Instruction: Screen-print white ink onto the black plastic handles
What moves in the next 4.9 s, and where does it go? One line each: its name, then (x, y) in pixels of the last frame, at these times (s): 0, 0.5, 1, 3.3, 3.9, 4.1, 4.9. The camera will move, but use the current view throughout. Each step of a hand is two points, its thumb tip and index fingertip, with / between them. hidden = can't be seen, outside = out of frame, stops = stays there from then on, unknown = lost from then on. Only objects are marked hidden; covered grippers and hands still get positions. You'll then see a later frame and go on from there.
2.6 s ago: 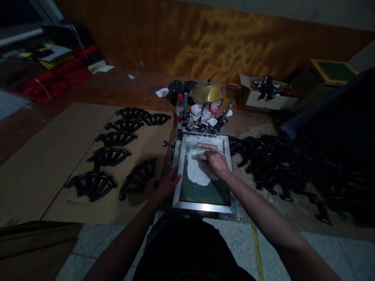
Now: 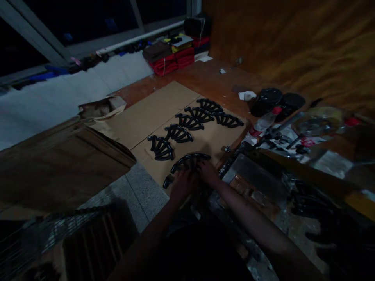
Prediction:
aluminium screen-printing frame: (328, 178) (328, 178) (328, 178) (328, 178) (328, 178) (328, 178) (261, 213)
small ink squeegee: (331, 165) (331, 165) (331, 165) (331, 165) (331, 165) (331, 165) (289, 192)
fan-shaped bunch of black handles: (191, 162) (192, 160) (222, 129) hidden (239, 142) stops
black plastic handle: (178, 167) (179, 164) (208, 127) hidden hidden hidden hidden
black plastic handle: (169, 181) (169, 181) hidden hidden (201, 168) (205, 170) (219, 180)
black plastic handle: hidden hidden hidden outside (267, 208) (257, 207) hidden
left hand: (191, 176)/(189, 170) (194, 170)/(194, 162) (218, 140)/(222, 133) unknown
right hand: (198, 169)/(197, 165) (197, 167)/(194, 165) (220, 139)/(221, 136) outside (276, 215)/(268, 207) (259, 211)/(255, 203) (294, 199)/(304, 188)

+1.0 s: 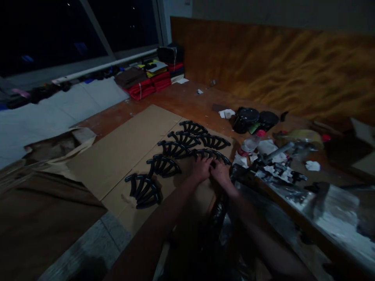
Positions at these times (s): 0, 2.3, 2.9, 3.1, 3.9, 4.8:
aluminium screen-printing frame: (328, 222) (328, 222) (328, 222) (328, 222) (275, 261) (286, 272)
small ink squeegee: (340, 207) (340, 207) (340, 207) (340, 207) (305, 238) (286, 254)
fan-shaped bunch of black handles: (211, 156) hidden (238, 187) stops
black plastic handle: hidden hidden (196, 208) (202, 216) (227, 251) (227, 251)
black plastic handle: hidden outside (285, 263) (272, 258) hidden hidden
right hand: (211, 167)/(211, 162) outside (297, 269)/(284, 254) (275, 262)/(267, 249) (309, 241)/(315, 224) (283, 258)/(275, 236)

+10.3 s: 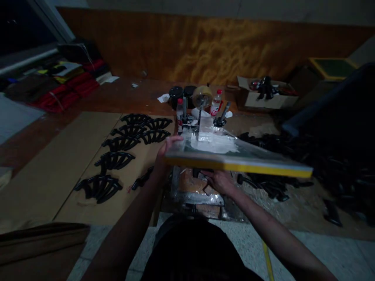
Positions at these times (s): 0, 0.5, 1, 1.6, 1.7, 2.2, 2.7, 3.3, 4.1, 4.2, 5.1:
aluminium screen-printing frame: (223, 152) (205, 173) (206, 173) (215, 168) (224, 154) (230, 140) (230, 140) (221, 160) (206, 172) (206, 172) (233, 141)
small ink squeegee: (206, 127) (200, 151) (196, 173) (205, 124) (205, 124) (205, 124) (205, 124) (205, 124) (198, 170) (197, 170) (208, 122)
black plastic handle: (200, 173) hidden hidden hidden (198, 174) (192, 181) (168, 185) (134, 191) stops
black plastic handle: hidden hidden hidden hidden hidden hidden (228, 173) hidden hidden hidden (201, 171)
left hand: (172, 141)/(183, 142) (181, 177)/(179, 169) (181, 177)/(180, 170) (172, 157)/(181, 160) (169, 139)/(180, 141) (186, 180)/(193, 184) unknown
right hand: (212, 175)/(208, 170) (207, 157)/(205, 150) (205, 179)/(200, 177) (235, 132)/(234, 132) unknown

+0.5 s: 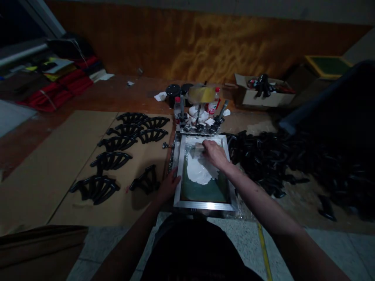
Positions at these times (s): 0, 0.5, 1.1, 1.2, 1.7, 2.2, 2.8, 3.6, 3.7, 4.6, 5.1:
aluminium screen-printing frame: (204, 172) (204, 171) (214, 167) (222, 152) (229, 138) (229, 138) (219, 159) (204, 171) (204, 171) (232, 139) (216, 135)
small ink squeegee: (199, 150) (195, 173) (203, 122) (203, 122) (203, 122) (203, 122) (203, 122) (196, 169) (195, 169) (206, 121) (206, 121)
black plastic handle: hidden hidden hidden (196, 173) (191, 180) (166, 185) (131, 191) (131, 191) (131, 191) (131, 191) (126, 194)
black plastic handle: hidden hidden hidden hidden hidden (227, 171) hidden hidden hidden (199, 170) (153, 186)
left hand: (179, 176)/(178, 168) (179, 176)/(178, 169) (170, 156)/(179, 158) (167, 138)/(178, 140) (184, 179)/(191, 182) unknown
right hand: (205, 155)/(203, 148) (203, 177)/(199, 175) (233, 130)/(232, 130) unknown

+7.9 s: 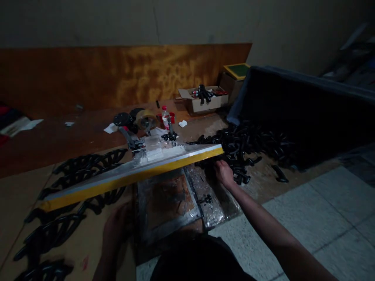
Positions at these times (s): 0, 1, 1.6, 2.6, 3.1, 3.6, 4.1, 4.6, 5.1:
aluminium screen-printing frame: (146, 168) (155, 165) (169, 193) (162, 196) (157, 163) (157, 163) (160, 161) (169, 195) (170, 193)
small ink squeegee: (153, 146) (153, 146) (158, 180) (151, 145) (151, 145) (151, 145) (151, 145) (151, 145) (157, 205)
black plastic handle: (214, 164) (166, 192) hidden hidden (162, 193) (111, 225) (110, 227) stops
black plastic handle: hidden hidden hidden hidden hidden (208, 164) (169, 190) hidden hidden
left hand: (127, 206)/(129, 206) (91, 167)/(114, 166) (146, 207)/(145, 198) (125, 199)/(135, 192) (155, 194)/(164, 195) (119, 225)/(119, 233) (101, 176)/(115, 174) (140, 210)/(140, 200) (146, 209)/(146, 200)
right hand: (215, 167)/(214, 165) (172, 197)/(165, 195) (168, 182)/(166, 180) (177, 148)/(176, 141) (169, 196)/(170, 193) (208, 163)/(208, 161) (162, 203)/(158, 192) (182, 163)/(180, 153) (176, 200)/(173, 200)

